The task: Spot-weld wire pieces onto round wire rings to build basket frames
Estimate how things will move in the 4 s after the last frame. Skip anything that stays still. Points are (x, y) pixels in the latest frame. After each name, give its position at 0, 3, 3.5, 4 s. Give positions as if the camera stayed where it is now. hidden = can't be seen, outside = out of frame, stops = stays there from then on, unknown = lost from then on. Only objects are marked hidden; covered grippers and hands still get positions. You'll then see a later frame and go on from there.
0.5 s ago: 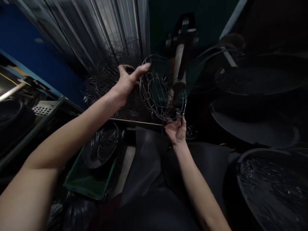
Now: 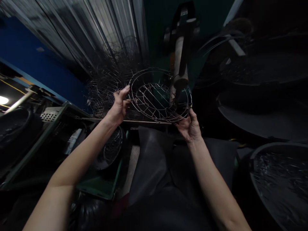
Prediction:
round wire basket frame: (160, 96) hidden (164, 111) (159, 149)

